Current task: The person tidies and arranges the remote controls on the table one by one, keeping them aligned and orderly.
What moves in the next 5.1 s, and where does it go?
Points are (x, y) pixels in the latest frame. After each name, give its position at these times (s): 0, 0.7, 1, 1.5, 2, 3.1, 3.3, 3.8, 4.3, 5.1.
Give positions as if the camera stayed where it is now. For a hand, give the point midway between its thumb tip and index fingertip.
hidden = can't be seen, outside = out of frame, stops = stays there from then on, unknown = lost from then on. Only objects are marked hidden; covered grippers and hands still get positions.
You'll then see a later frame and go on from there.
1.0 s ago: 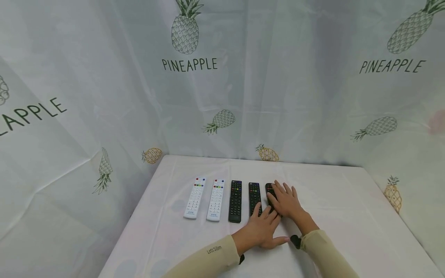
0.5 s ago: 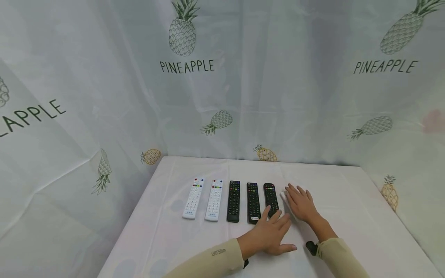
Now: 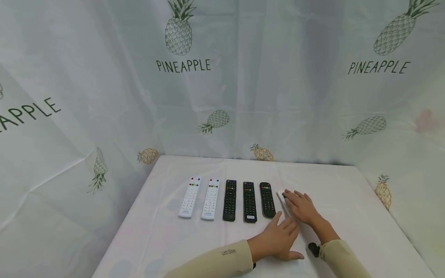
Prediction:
left hand: (305, 247) (307, 240) (306, 237) (303, 233) (301, 232) (298, 226) stops

